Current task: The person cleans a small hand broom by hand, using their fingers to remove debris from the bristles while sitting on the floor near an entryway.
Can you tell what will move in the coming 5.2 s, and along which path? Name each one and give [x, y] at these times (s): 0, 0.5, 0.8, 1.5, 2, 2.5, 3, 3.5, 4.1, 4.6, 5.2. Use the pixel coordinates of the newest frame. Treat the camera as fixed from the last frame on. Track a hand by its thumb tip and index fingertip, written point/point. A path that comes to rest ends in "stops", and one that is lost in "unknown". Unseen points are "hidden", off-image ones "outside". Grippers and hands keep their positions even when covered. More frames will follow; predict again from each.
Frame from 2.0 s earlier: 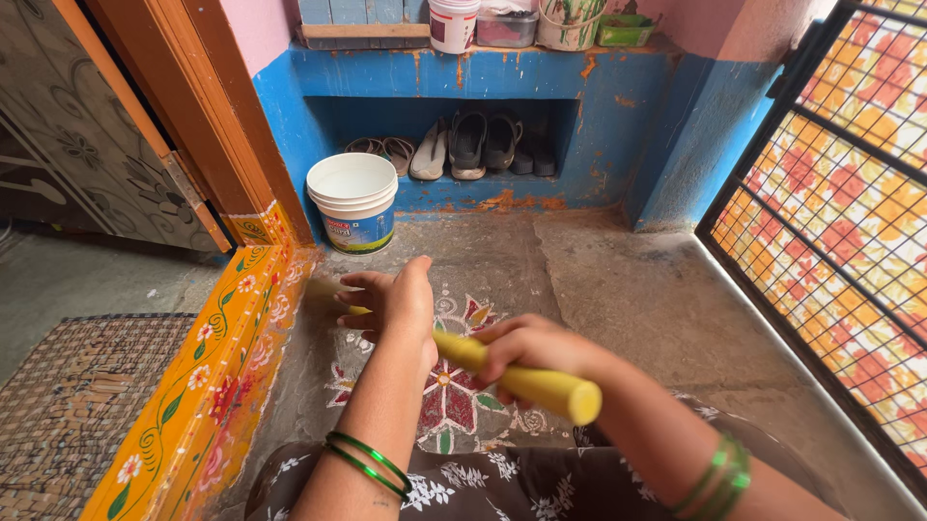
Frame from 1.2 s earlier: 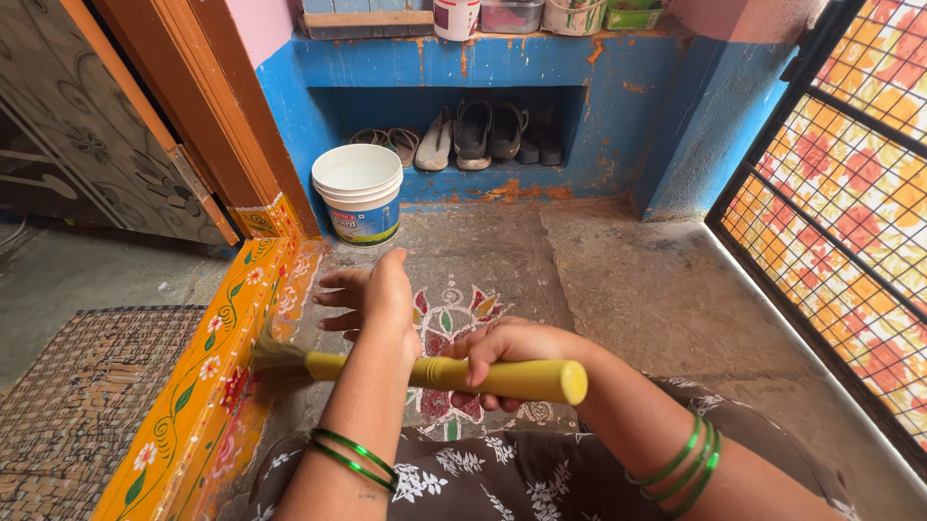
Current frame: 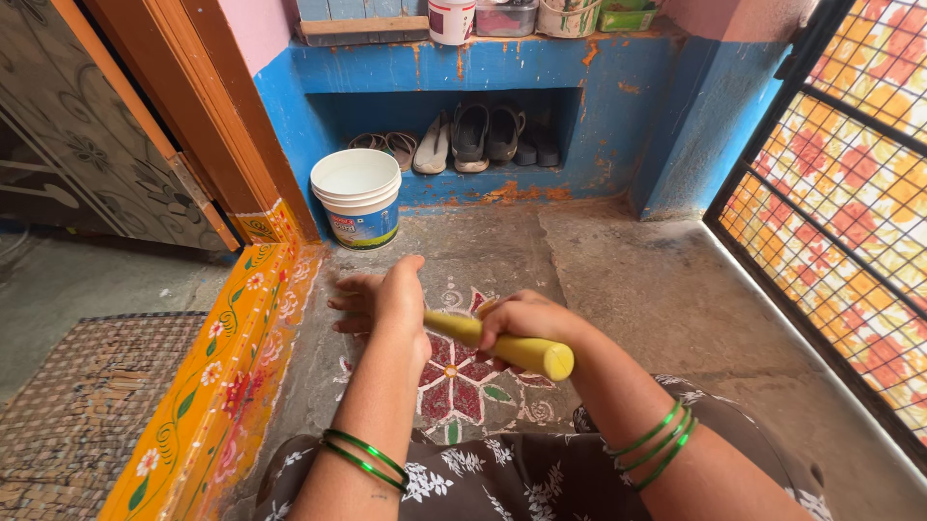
small hand broom with yellow handle: [458, 329] [452, 343] [473, 324] [456, 322] [559, 286] [487, 299] [580, 291] [544, 297] [594, 266] [575, 294] [564, 264]
left hand: [416, 257]/[336, 287] [423, 251]/[354, 282] [424, 254]/[356, 283] [431, 254]/[364, 281] [428, 246]/[363, 274] [448, 248]/[378, 272] [446, 244]/[376, 268] [499, 253]/[500, 261] [545, 262]/[540, 265] [574, 272]/[565, 277] [567, 267]/[573, 279]
right hand: [488, 339]/[469, 325] [466, 354]/[452, 331] [506, 338]/[491, 323] [471, 328]/[464, 329] [576, 293]/[566, 301] [514, 303]/[501, 314] [613, 302]/[596, 311] [576, 306]/[562, 312] [586, 297]/[585, 300] [592, 301]/[582, 304] [568, 282]/[562, 287]

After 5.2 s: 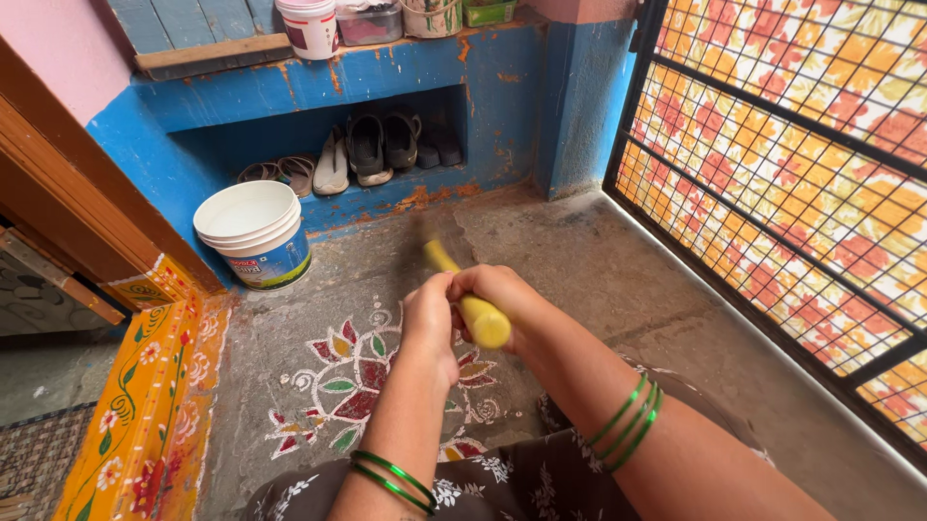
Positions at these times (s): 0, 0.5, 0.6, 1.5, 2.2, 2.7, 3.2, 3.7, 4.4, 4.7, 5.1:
small hand broom with yellow handle: [449, 269] [487, 286] [503, 276] [474, 288] [471, 272] [463, 272] [362, 327] [339, 383] [369, 369] [406, 311] [392, 353]
left hand: [451, 273]/[463, 282] [426, 273]/[411, 283] [424, 273]/[406, 285] [396, 280]/[394, 282] [389, 284]/[382, 288] [382, 289]/[349, 300] [292, 298]/[223, 348] [288, 305]/[205, 369] [331, 293]/[253, 343] [347, 288]/[270, 335] [362, 286]/[287, 329]
right hand: [456, 286]/[453, 292] [510, 286]/[499, 295] [517, 277]/[511, 285] [503, 284]/[486, 297] [484, 264]/[478, 277] [469, 262]/[469, 272] [392, 332]/[390, 335] [372, 380]/[349, 388] [379, 374]/[376, 381] [421, 316]/[417, 326] [385, 341]/[386, 351]

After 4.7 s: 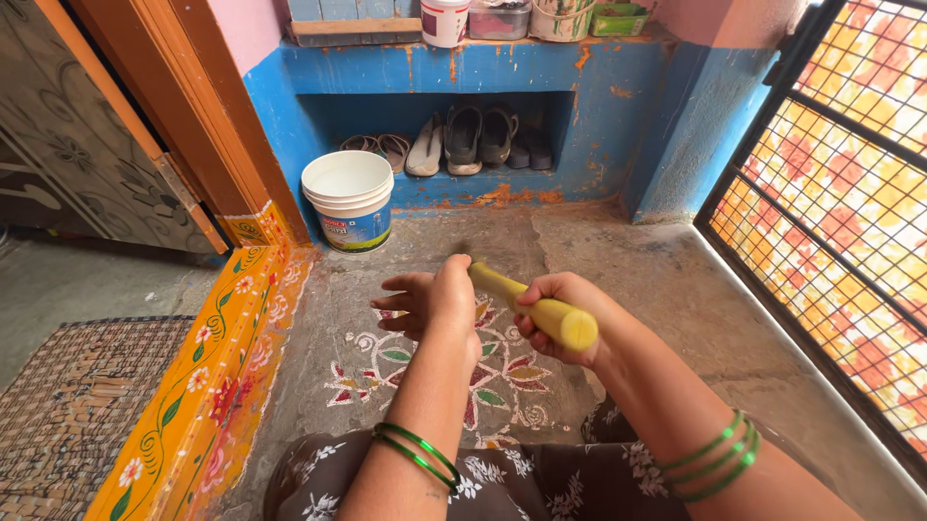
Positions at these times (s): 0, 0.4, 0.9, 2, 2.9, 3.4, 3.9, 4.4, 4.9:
small hand broom with yellow handle: [508, 291] [490, 327] [559, 288] [616, 283] [621, 294] [523, 304] [604, 298] [510, 322] [574, 302]
left hand: [461, 257]/[381, 286] [473, 259]/[393, 284] [449, 248]/[380, 279] [470, 248]/[449, 260] [484, 252]/[451, 259] [485, 255]/[483, 271] [494, 254]/[493, 273] [485, 254]/[421, 289] [464, 247]/[407, 284]
right hand: [523, 299]/[515, 308] [486, 314]/[485, 324] [585, 289]/[567, 299] [634, 293]/[622, 300] [640, 306]/[630, 311] [545, 314]/[532, 315] [629, 310]/[616, 314] [524, 336]/[505, 328] [592, 324]/[584, 328]

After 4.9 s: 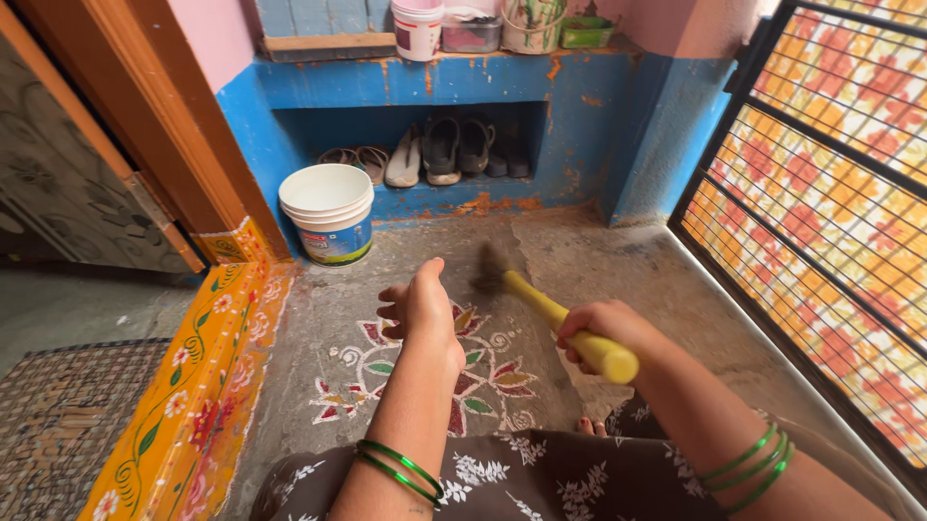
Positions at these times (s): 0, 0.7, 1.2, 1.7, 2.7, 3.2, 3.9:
small hand broom with yellow handle: [547, 308] [334, 381] [332, 378] [413, 346] [451, 323] [504, 301] [470, 314]
left hand: [436, 260]/[381, 299] [365, 271]/[309, 319] [370, 273]/[311, 319] [371, 267]/[314, 311] [394, 264]/[338, 306] [386, 262]/[331, 307] [391, 267]/[333, 305]
right hand: [566, 329]/[559, 333] [409, 400]/[399, 398] [414, 395]/[400, 393] [425, 381]/[417, 364] [471, 335]/[460, 337] [522, 306]/[514, 315] [507, 309]/[486, 323]

